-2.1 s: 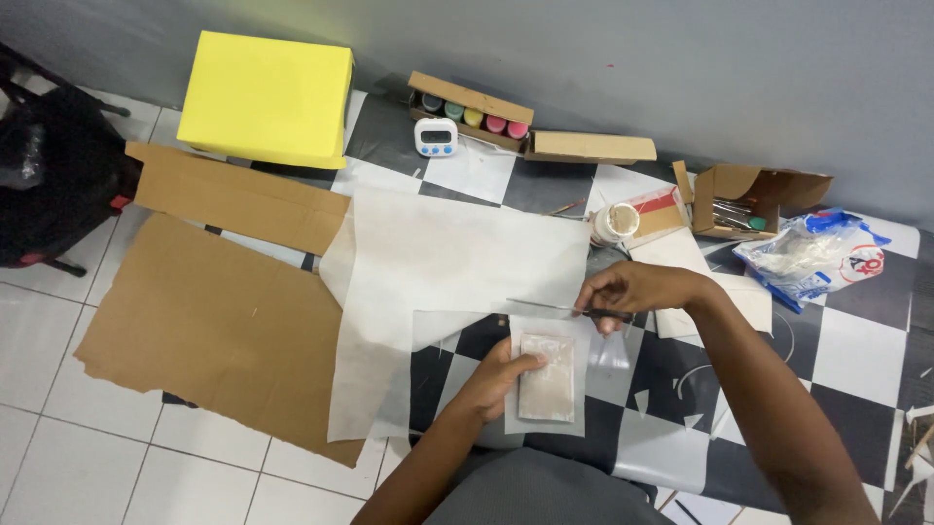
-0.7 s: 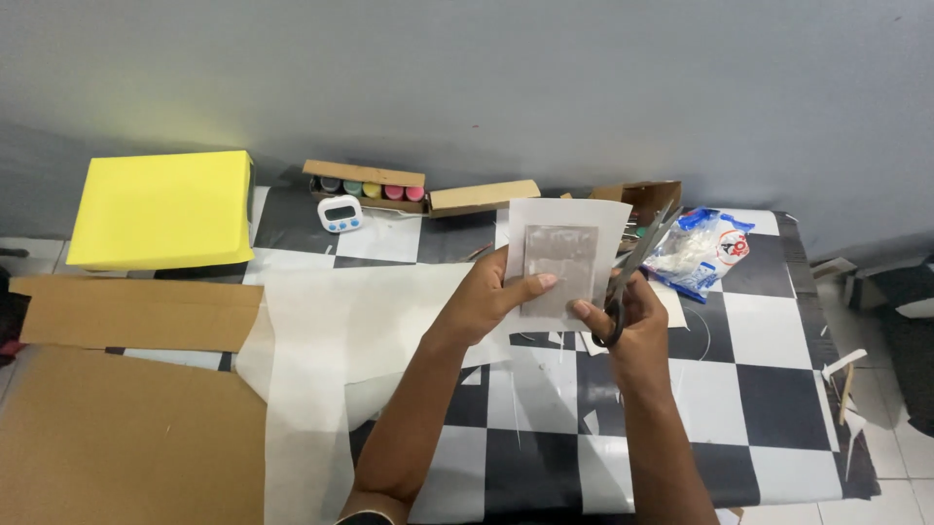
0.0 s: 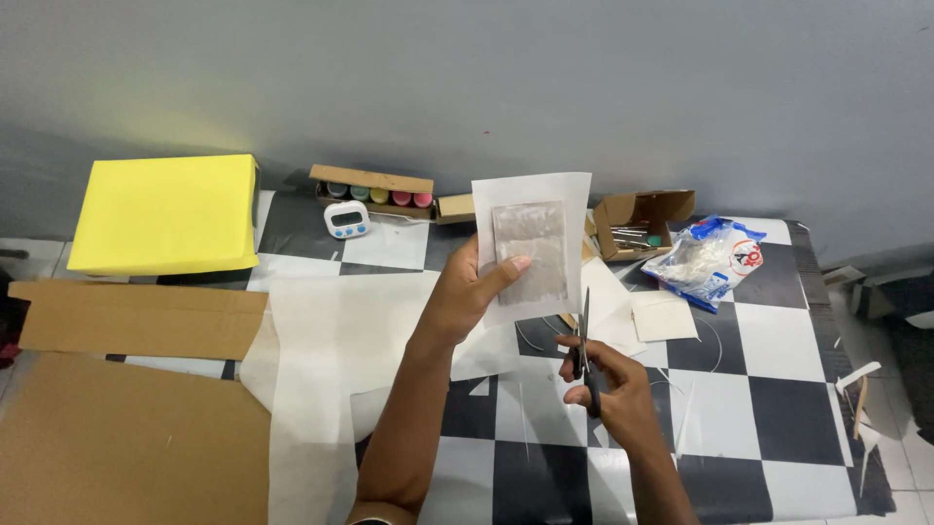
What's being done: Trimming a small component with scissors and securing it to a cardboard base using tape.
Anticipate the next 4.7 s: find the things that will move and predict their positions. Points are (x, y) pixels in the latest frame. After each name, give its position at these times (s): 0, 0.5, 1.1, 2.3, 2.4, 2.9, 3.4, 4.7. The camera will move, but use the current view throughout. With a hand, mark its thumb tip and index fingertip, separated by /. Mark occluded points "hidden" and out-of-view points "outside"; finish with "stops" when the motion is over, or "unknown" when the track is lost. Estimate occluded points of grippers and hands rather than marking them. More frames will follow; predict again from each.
black-handled scissors: (584, 347) (583, 340) (586, 336) (594, 329) (594, 329) (588, 320) (587, 316) (596, 307)
small cardboard rectangle on white paper: (531, 248) (534, 248) (537, 252) (549, 260) (551, 261) (547, 260) (549, 264) (556, 271)
left hand: (524, 259)/(529, 232) (529, 259)/(531, 235) (531, 263)/(533, 235) (544, 269)/(546, 247) (545, 269)/(547, 249) (542, 268)/(543, 246) (542, 271)/(544, 257) (546, 280)/(552, 263)
right hand: (562, 392)/(558, 345) (560, 387)/(560, 343) (560, 390)/(563, 348) (564, 383)/(569, 339) (566, 380)/(569, 338) (561, 367)/(564, 335) (554, 357)/(565, 321) (557, 351)/(570, 312)

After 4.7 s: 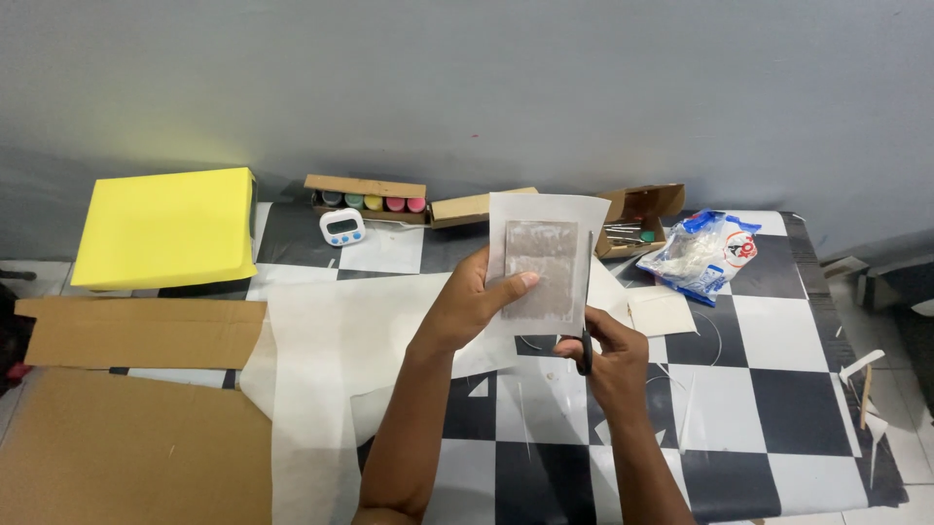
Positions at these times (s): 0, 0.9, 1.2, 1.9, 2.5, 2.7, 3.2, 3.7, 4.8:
black-handled scissors: (587, 300) (595, 298) (597, 297) (600, 294) (638, 278) (657, 270) (683, 264) (711, 292) (661, 299)
small cardboard rectangle on white paper: (543, 265) (552, 273) (552, 274) (554, 278) (554, 284) (562, 299) (580, 290) (596, 276) (567, 280)
left hand: (533, 274)/(539, 258) (543, 285)/(547, 264) (542, 285)/(548, 266) (543, 288)/(549, 269) (545, 299)/(551, 279) (550, 314)/(559, 289) (518, 260)/(570, 269) (574, 289)/(573, 263) (562, 285)/(564, 255)
right hand: (549, 346)/(562, 307) (555, 341)/(571, 303) (556, 340)/(570, 302) (558, 336)/(575, 299) (572, 316)/(605, 265) (586, 301)/(616, 260) (616, 283)/(642, 256) (648, 288)/(680, 274) (597, 308)/(619, 294)

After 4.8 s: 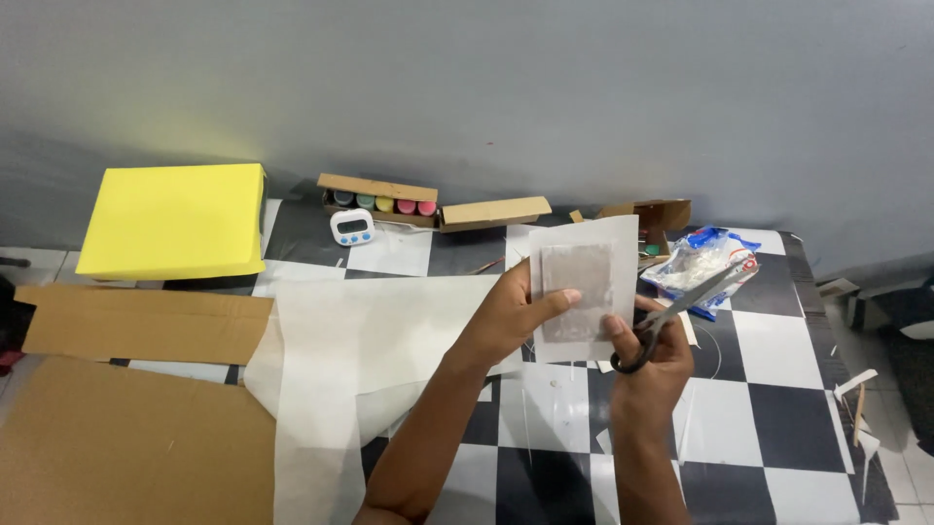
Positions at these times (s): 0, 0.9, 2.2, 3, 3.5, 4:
black-handled scissors: (671, 311) (576, 363) (571, 358) (572, 353) (575, 349) (575, 344)
small cardboard rectangle on white paper: (579, 289) (523, 254) stops
left hand: (577, 293)/(577, 264) (523, 264)/(520, 237) (525, 265)/(523, 237) stops
right hand: (608, 317)/(630, 304) (554, 408)/(548, 365) (547, 406)/(545, 364) (547, 403)/(547, 365) (545, 400)/(548, 359) (546, 395)/(547, 352)

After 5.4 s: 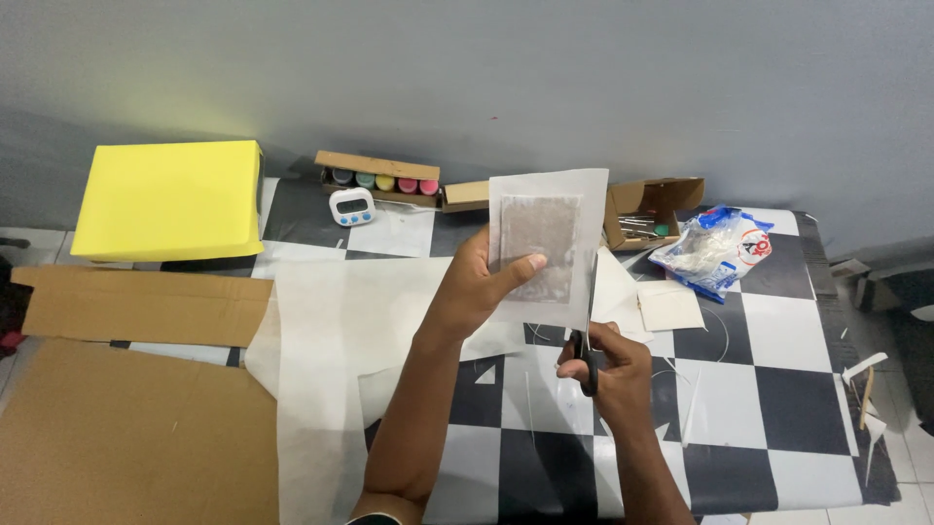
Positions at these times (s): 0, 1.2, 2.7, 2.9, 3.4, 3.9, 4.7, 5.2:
black-handled scissors: (590, 321) (595, 311) (600, 299) (600, 299) (603, 296) (608, 294) (611, 292) (615, 290)
small cardboard rectangle on white paper: (543, 248) (551, 256) (555, 260) (554, 260) (558, 264) (562, 267) stops
left hand: (541, 258)/(540, 232) (546, 267)/(547, 243) (551, 269)/(553, 249) (549, 270)/(553, 248) (553, 276)/(556, 251) (555, 281)/(558, 252) (554, 283)/(557, 252) (559, 287)/(561, 260)
right hand: (556, 371)/(563, 353) (556, 358)/(568, 321) (560, 347)/(574, 307) (561, 346)/(575, 306) (563, 344)/(578, 307) (567, 340)/(580, 300) (566, 337)/(583, 299) (571, 331)/(585, 297)

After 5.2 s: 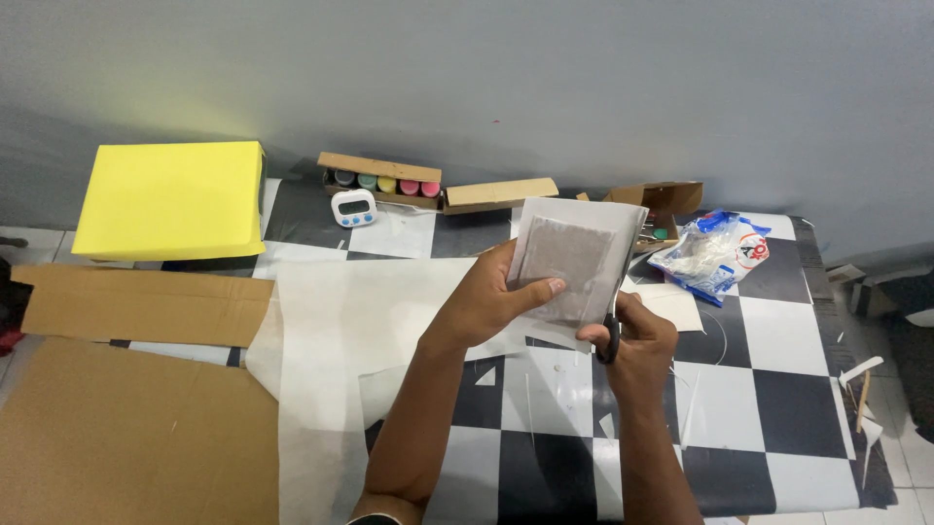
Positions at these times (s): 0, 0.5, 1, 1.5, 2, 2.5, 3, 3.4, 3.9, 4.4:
black-handled scissors: (616, 290) (616, 290) (630, 283) (680, 315) (676, 336) (579, 344) (621, 304) (616, 299) (562, 363) (558, 355)
small cardboard rectangle on white paper: (569, 271) (569, 271) (575, 279) (581, 308) (542, 366) (523, 389) (535, 323) (522, 306) (480, 284) (485, 286)
left hand: (561, 286)/(563, 260) (562, 286)/(563, 262) (562, 295)/(566, 272) (573, 320)/(576, 292) (546, 367)/(543, 337) (511, 396)/(525, 348) (516, 392)/(515, 355) (536, 328)/(522, 302) (496, 307)/(470, 278) (501, 311)/(471, 280)
right hand: (573, 331)/(586, 297) (570, 329)/(583, 299) (581, 325)/(599, 294) (640, 372)/(652, 310) (678, 393)/(652, 341) (548, 391)/(550, 348) (559, 333)/(580, 306) (564, 328)/(578, 300) (546, 408)/(532, 358) (540, 403)/(531, 354)

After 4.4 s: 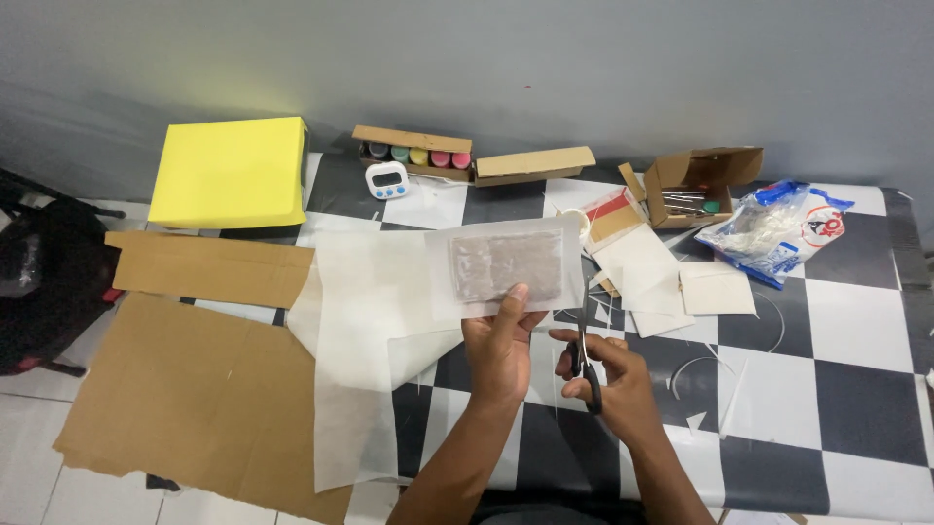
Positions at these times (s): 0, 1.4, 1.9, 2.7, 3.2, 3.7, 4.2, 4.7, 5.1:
small cardboard rectangle on white paper: (506, 267) (503, 270) (504, 270) (504, 272) (502, 271) (505, 275) (508, 280) (507, 282) (512, 288)
left hand: (520, 292)/(494, 260) (519, 294)/(483, 259) (522, 295)/(490, 263) (520, 297)/(491, 265) (520, 297)/(490, 265) (523, 299)/(490, 265) (526, 304)/(493, 266) (526, 307)/(490, 267) (532, 313)/(498, 271)

